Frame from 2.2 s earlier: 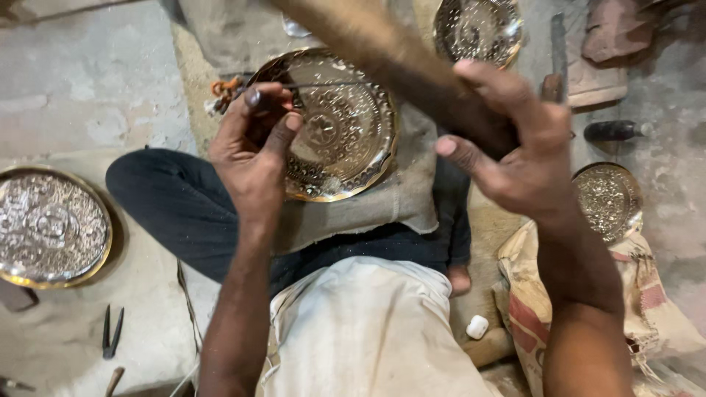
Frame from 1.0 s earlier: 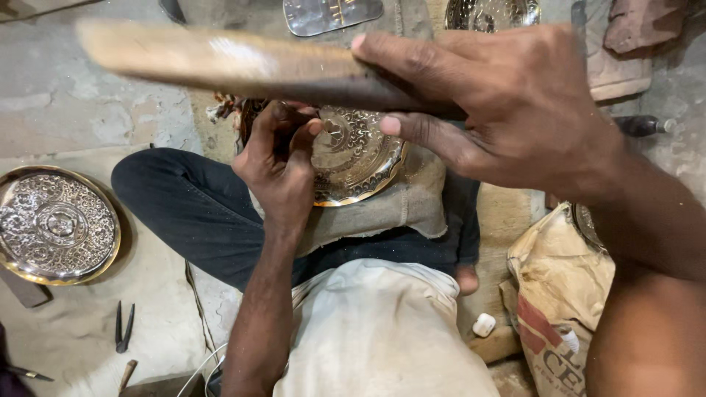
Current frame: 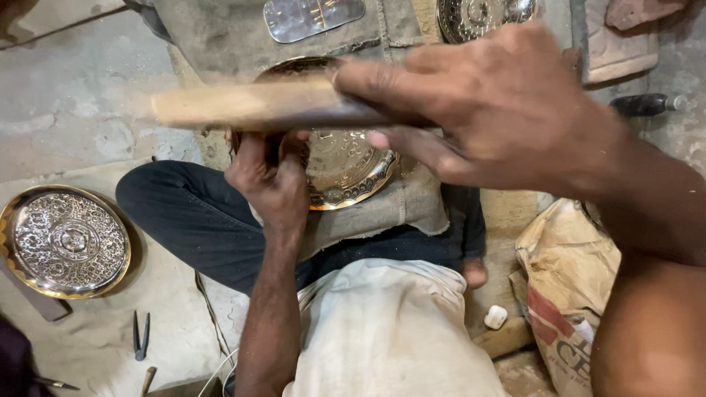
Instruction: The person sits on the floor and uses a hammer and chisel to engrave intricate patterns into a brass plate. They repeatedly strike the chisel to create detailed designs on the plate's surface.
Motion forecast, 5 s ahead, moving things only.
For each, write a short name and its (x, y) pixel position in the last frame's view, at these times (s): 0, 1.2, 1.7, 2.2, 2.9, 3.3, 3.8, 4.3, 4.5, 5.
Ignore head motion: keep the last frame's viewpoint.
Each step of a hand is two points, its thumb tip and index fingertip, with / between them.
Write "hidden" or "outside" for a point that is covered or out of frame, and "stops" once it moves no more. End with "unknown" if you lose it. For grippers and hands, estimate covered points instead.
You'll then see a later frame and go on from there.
wooden mallet stick: (292, 106) (317, 56) (348, 73) (392, 42) (410, 28) (390, 40) (422, 16) outside outside (422, 45)
metal chisel: (272, 143) (315, 111) (310, 113) (324, 101) (334, 93) (342, 89) (353, 86) (284, 109) (326, 95) (337, 82)
engraved brass plate with scalloped rim: (317, 135) (317, 135) (317, 135) (317, 135) (317, 135) (317, 135) (317, 135) (330, 121) (319, 135) (319, 135)
left hand: (299, 128)/(275, 102) (326, 117)/(323, 89) (323, 111)/(325, 97) (328, 110)/(324, 78) (328, 105)/(329, 70) (332, 105)/(339, 71) (338, 107)/(346, 73) (309, 123)/(287, 92) (332, 104)/(328, 77) (330, 99)/(332, 67)
right hand: (365, 143)/(334, 70) (401, 126)/(419, 42) (443, 139)/(447, 67) (437, 107)/(457, 23) (454, 113)/(464, 42) (454, 109)/(472, 27) (464, 106)/(480, 28) (420, 97)/(453, 63) (432, 63)/(465, 10) (472, 93)/(488, 5)

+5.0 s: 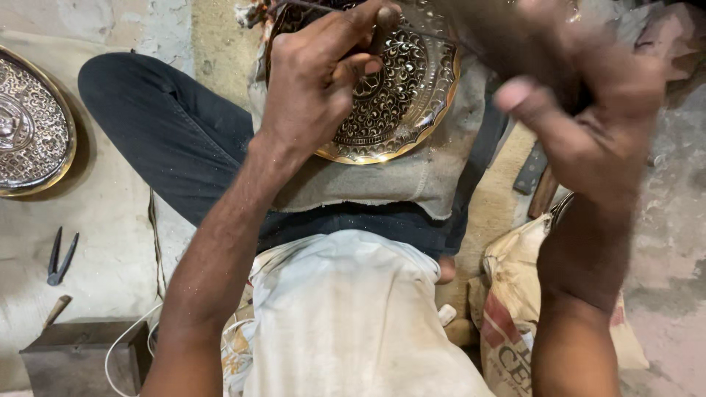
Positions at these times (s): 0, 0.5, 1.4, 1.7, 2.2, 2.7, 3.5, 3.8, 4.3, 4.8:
wooden mallet stick: (485, 20) (485, 21) (535, 12) (481, 17) (485, 27) (589, 60) (616, 92) (496, 72) (603, 83) (490, 74)
metal chisel: (382, 30) (385, 26) (391, 20) (391, 23) (398, 31) (435, 51) stops
left hand: (365, 48)/(386, 10) (381, 47)/(381, 4) (377, 43)/outside (376, 40)/(388, 5) (385, 48)/(402, 14) (398, 63)/(440, 31) (403, 57)/(442, 18) (407, 56)/(437, 23) (402, 53)/(433, 27) (407, 55)/(444, 23)
right hand: (518, 86)/outside (515, 95)/(555, 24) (527, 87)/(563, 10) (528, 96)/(566, 15) (522, 123)/(565, 64) (535, 161)/(561, 118) (523, 166)/(532, 133) (492, 163)/(506, 138) (497, 176)/(523, 133) (493, 185)/(507, 153)

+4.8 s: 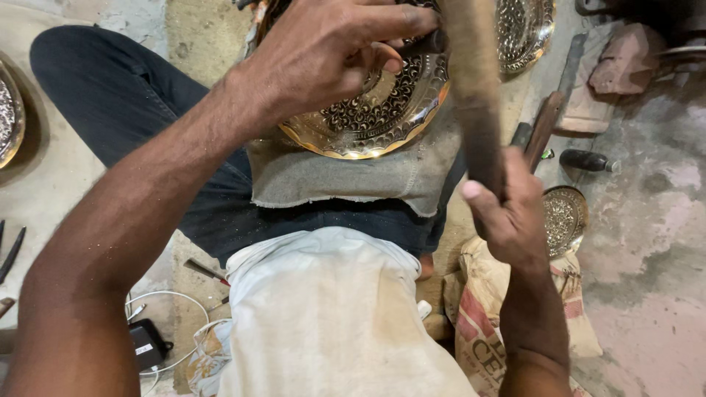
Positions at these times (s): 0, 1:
wooden mallet stick: (474, 77) outside
metal chisel: (421, 46) (299, 106)
left hand: (396, 53)/(435, 23) (326, 101)/(334, 94)
right hand: (474, 185)/(486, 155) (420, 86)/(471, 60)

